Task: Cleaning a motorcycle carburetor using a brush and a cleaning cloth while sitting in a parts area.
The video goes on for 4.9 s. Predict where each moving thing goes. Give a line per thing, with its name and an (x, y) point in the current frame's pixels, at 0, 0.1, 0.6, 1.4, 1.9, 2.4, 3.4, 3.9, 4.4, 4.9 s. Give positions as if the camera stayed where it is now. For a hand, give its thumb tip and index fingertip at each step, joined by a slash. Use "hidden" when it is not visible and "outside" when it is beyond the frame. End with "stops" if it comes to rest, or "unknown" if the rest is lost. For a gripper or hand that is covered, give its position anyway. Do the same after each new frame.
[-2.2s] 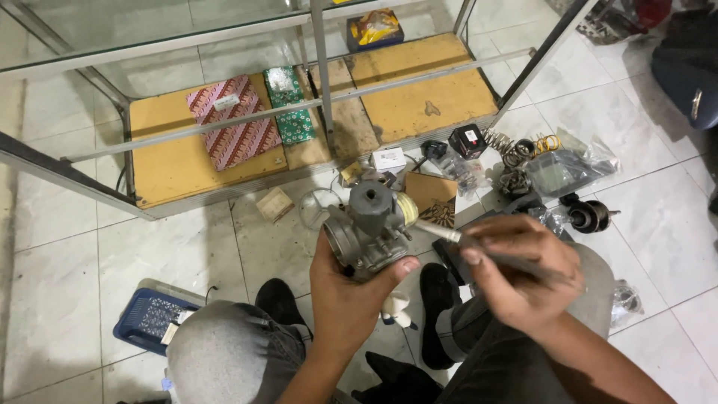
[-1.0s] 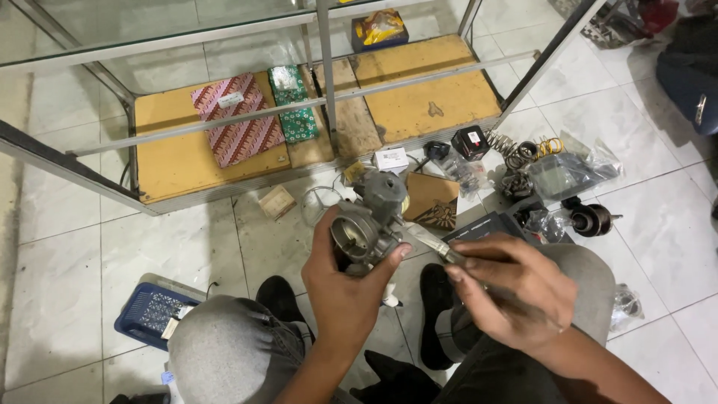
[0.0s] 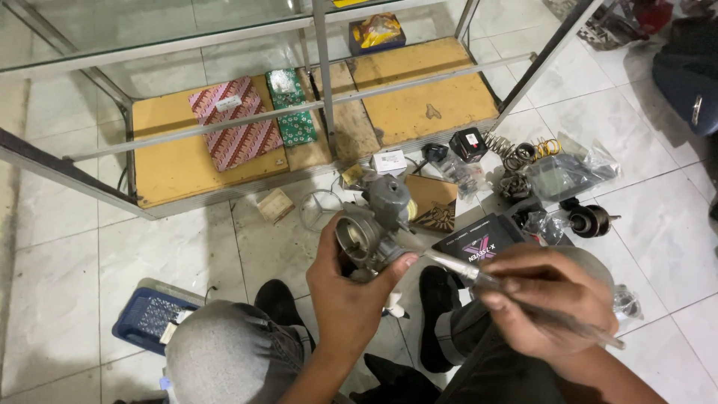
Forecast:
gray metal carburetor: (377, 227) (382, 228) (385, 231) (384, 228) (391, 228) (394, 228) (404, 223) (400, 221) (402, 226) (405, 227)
thin cleaning brush: (505, 290) (490, 282) (514, 251) (522, 251) (493, 300) (486, 276) (466, 286) (473, 287) (483, 287) (502, 274)
white cloth with dark stripes: (394, 305) (398, 303) (401, 311) (398, 318) (391, 296) (326, 237) (315, 246) (306, 252) (307, 251) (305, 259)
left hand: (411, 257)/(363, 213) (413, 258)/(365, 213) (419, 266)/(383, 223) (419, 272)/(390, 229) (407, 262)/(368, 207) (391, 268)/(369, 205) (374, 249)/(378, 207) (365, 242)/(373, 205) (366, 242)/(377, 208) (370, 244)/(382, 210)
right hand: (481, 285)/(505, 274) (470, 273)/(494, 265) (493, 253)/(510, 250) (504, 260)/(512, 258) (470, 290)/(479, 280) (462, 282)/(472, 275) (440, 272)/(453, 264) (441, 281)/(454, 273) (459, 276)/(466, 271) (467, 267)/(480, 266)

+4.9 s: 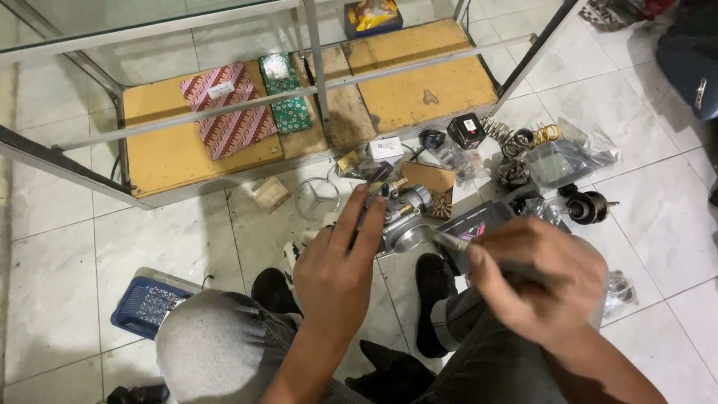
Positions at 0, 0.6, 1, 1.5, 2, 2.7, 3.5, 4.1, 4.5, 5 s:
gray metal carburetor: (401, 217) (393, 211) (394, 210) (388, 218) (396, 219) (390, 213) (374, 228) (358, 248) (361, 263) (361, 279)
thin cleaning brush: (499, 264) (476, 264) (468, 288) (475, 259) (466, 298) (504, 263) (523, 272) (525, 284) (529, 258) (527, 267)
white cloth with dark stripes: (298, 249) (294, 254) (302, 251) hidden hidden hidden (379, 305) (365, 328) (366, 336) (363, 346)
left hand: (365, 234)/(377, 199) (360, 231)/(369, 196) (373, 250)/(365, 195) (398, 252)/(363, 196) (389, 250)/(370, 195) (388, 251)/(364, 192) (394, 266)/(361, 199) (358, 279)/(343, 214) (376, 303)/(353, 223) (342, 307)/(364, 235)
right hand: (464, 256)/(477, 256) (449, 266)/(461, 258) (447, 275)/(463, 264) (448, 266)/(469, 260) (452, 288)/(471, 280) (472, 255)/(490, 259) (521, 246)/(536, 250) (516, 270)/(531, 264) (519, 266)/(534, 268) (505, 262)/(521, 261)

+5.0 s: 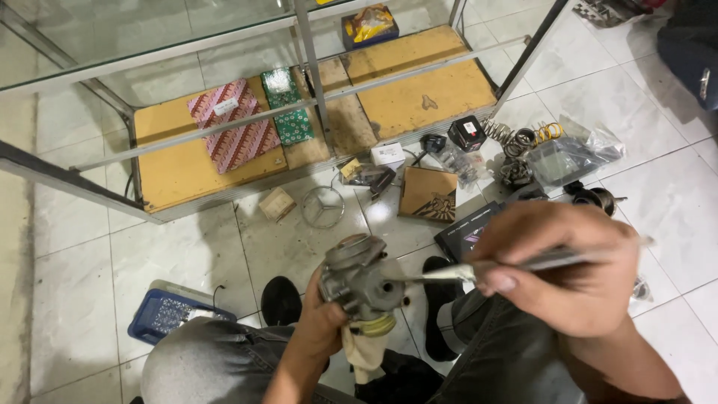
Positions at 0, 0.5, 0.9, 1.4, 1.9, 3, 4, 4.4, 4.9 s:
gray metal carburetor: (360, 283) (330, 276) (330, 252) (325, 234) (314, 228) (315, 226) (310, 221) (309, 223) (293, 224)
thin cleaning brush: (514, 265) (439, 223) (421, 276) (413, 270) (402, 284) (419, 269) (396, 255) (390, 273) (382, 271)
white cloth with dark stripes: (363, 349) (370, 347) (366, 333) (366, 311) (363, 299) (361, 298) (355, 294) stops
left hand: (341, 311)/(363, 240) (283, 258)/(370, 261) (282, 247)/(360, 240) (286, 243)/(350, 235) (284, 250)/(343, 241) (283, 252)/(337, 238) (281, 252)/(330, 237) (284, 257)/(330, 237) (297, 258)/(292, 229)
right hand: (492, 261)/(508, 259) (422, 232)/(429, 231) (413, 275)/(426, 270) (393, 270)/(400, 269) (373, 281)/(387, 267) (391, 261)/(407, 253) (377, 267)/(382, 252) (370, 263)/(383, 252) (359, 264)/(367, 254)

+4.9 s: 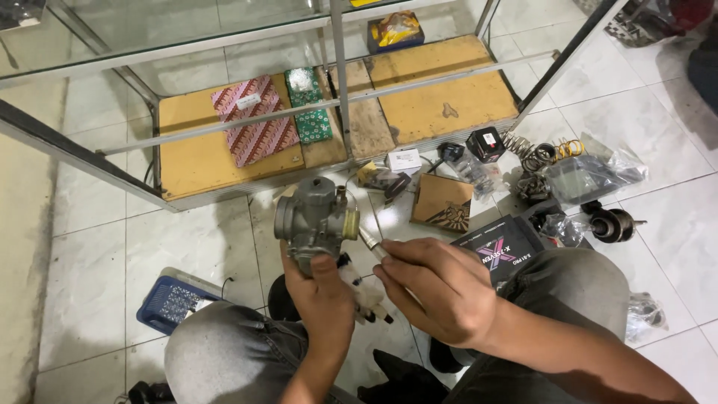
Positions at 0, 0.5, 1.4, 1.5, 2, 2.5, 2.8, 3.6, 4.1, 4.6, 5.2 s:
gray metal carburetor: (315, 222) (311, 220) (325, 225) (322, 223) (317, 213) (319, 221) (324, 221) stops
thin cleaning brush: (404, 275) (424, 236) (430, 225) (429, 223) (450, 258) (445, 227) (435, 254) (437, 267) (427, 282) (449, 283) (451, 263)
left hand: (318, 256)/(312, 227) (288, 260)/(324, 232) (308, 266)/(331, 228) (303, 262)/(330, 227) (300, 242)/(325, 221) (302, 252)/(340, 224) (302, 253)/(347, 224) (311, 251)/(346, 230) (319, 252)/(347, 231) (343, 256)/(344, 234) (350, 256)/(337, 233)
right hand: (380, 267)/(391, 257) (430, 235)/(429, 239) (441, 209)/(436, 222) (451, 203)/(438, 211) (450, 254)/(451, 247) (438, 249)/(438, 241) (430, 273)/(429, 267) (417, 281)/(419, 271) (424, 305)/(424, 285) (438, 296)/(438, 285) (438, 279)/(437, 269)

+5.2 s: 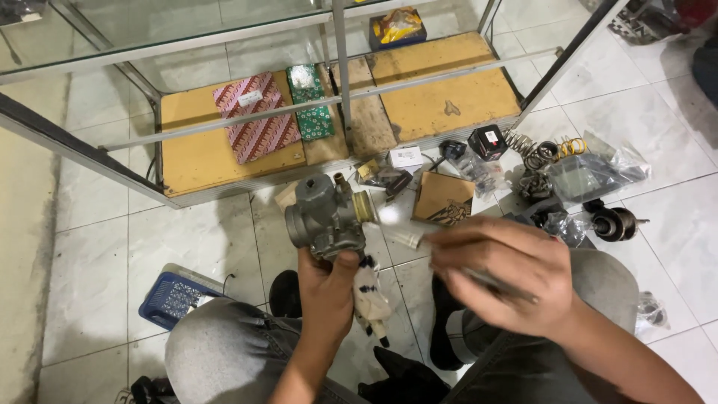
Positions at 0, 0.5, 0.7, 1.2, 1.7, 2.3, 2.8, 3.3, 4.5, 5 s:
thin cleaning brush: (452, 259) (450, 266) (453, 281) (449, 251) (446, 261) (447, 252) (440, 274) (430, 305) (441, 283) (445, 278)
left hand: (351, 253)/(338, 230) (362, 255)/(339, 227) (358, 256)/(340, 227) (314, 257)/(351, 223) (302, 256)/(352, 224) (302, 255)/(360, 231) (305, 258)/(361, 235) (301, 254)/(364, 225) (301, 256)/(361, 231) (298, 251)/(357, 229)
right hand: (440, 275)/(438, 266) (439, 276)/(440, 267) (445, 278)/(447, 272) (438, 262)/(437, 252) (442, 272)/(437, 263) (436, 273)/(434, 265) (440, 281)/(435, 272) (432, 305)/(427, 292) (434, 291)/(433, 281) (433, 291)/(429, 277)

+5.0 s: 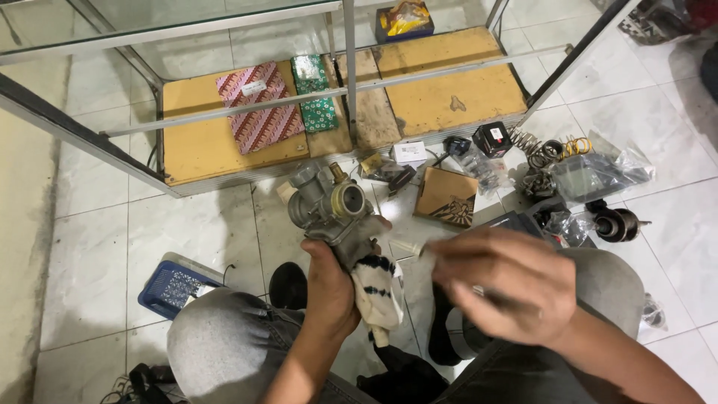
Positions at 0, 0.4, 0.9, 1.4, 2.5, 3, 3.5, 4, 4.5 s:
gray metal carburetor: (331, 211) (329, 211) (329, 209) (334, 218) (334, 224) (339, 228) (334, 226) (330, 215) (356, 222)
thin cleaning brush: (454, 273) (437, 303) (443, 288) (451, 272) (450, 302) (454, 296) (464, 261) (476, 251) (487, 240)
white cloth with dark stripes: (377, 292) (376, 298) (378, 292) (379, 303) (380, 307) (381, 309) (379, 313) (373, 304) (375, 309)
left hand: (304, 242)/(363, 222) (305, 241)/(361, 215) (302, 238)/(361, 215) (292, 241)/(369, 213) (283, 248)/(365, 212) (283, 240)/(372, 214) (279, 239)/(376, 224) (299, 241)/(364, 206) (391, 254)/(364, 223)
right hand: (442, 286)/(439, 271) (430, 313)/(430, 297) (431, 304)/(436, 288) (448, 282)/(444, 276) (450, 300)/(451, 288) (456, 299)/(453, 287) (463, 269)/(466, 262) (465, 268)/(468, 259) (471, 245)/(474, 232)

